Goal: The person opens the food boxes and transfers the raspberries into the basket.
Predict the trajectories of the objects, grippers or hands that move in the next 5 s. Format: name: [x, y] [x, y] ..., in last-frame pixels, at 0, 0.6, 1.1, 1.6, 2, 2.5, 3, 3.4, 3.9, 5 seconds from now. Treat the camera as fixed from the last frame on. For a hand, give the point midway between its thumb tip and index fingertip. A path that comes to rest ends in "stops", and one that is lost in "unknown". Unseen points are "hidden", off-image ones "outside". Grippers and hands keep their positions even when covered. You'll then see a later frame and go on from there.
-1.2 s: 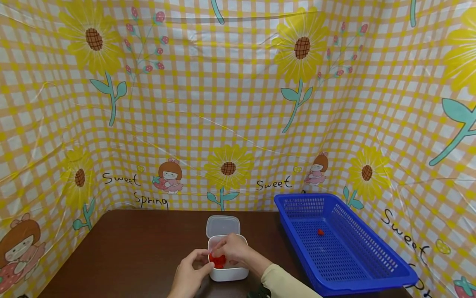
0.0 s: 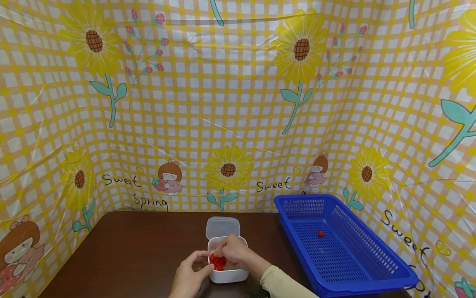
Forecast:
red raspberry: hidden hidden hidden [215, 247] [221, 239] [232, 229] [247, 218] [261, 211] [275, 205] [300, 209]
right hand: [228, 254] [228, 253] [229, 252] [231, 245] [237, 237] [247, 226] [261, 215] [275, 208] [288, 203] [317, 210]

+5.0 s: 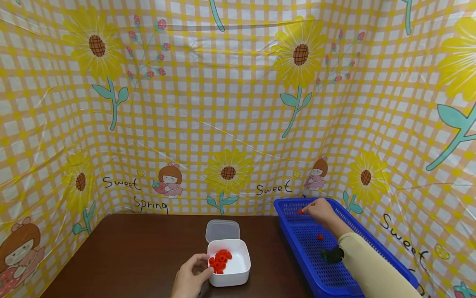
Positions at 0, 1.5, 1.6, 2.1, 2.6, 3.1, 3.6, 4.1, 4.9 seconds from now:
red raspberry: [300, 212] [308, 231] stops
right hand: [317, 213] [322, 218] [320, 217] [300, 212] [283, 212] [268, 216] [254, 227] [245, 237] [235, 250]

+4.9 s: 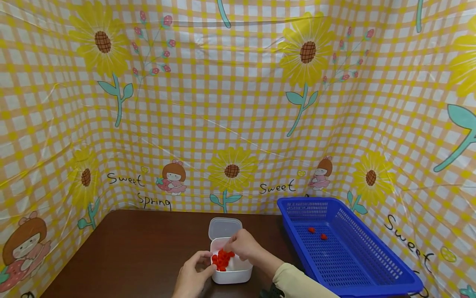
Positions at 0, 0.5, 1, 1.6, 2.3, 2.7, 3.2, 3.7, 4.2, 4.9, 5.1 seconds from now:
right hand: [238, 249] [241, 254] [240, 254] [236, 252] [233, 251] [232, 252] [231, 253] [232, 256] [234, 258] stops

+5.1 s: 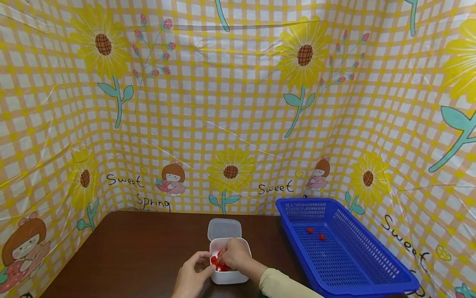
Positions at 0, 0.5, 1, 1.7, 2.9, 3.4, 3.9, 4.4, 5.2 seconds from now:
red raspberry: hidden hidden [221, 258] [224, 244] [263, 209] [282, 203] [296, 208] [305, 217] [311, 226]
right hand: [233, 260] [232, 259] [232, 255] [237, 241] [276, 207] [292, 202] [307, 209] [318, 216] [323, 225]

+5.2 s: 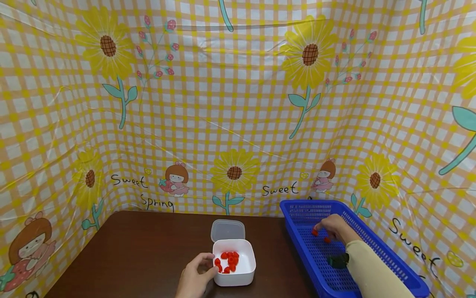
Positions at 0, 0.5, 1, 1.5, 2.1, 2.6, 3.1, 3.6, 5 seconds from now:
right hand: [328, 227] [319, 218] [292, 209] [269, 219] [253, 227] [243, 233] [237, 241] [233, 248] [229, 258]

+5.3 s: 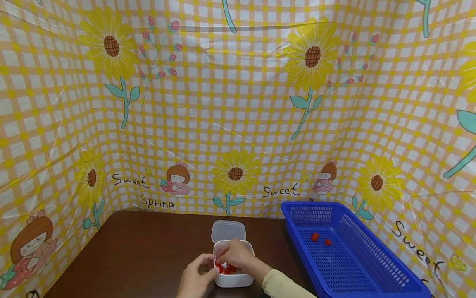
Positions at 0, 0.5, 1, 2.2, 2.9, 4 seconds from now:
red raspberry: [218, 264] [218, 263] [218, 263] [222, 252] [233, 239] [265, 216]
right hand: [229, 260] [229, 260] [230, 259] [235, 250] [245, 236] [276, 214]

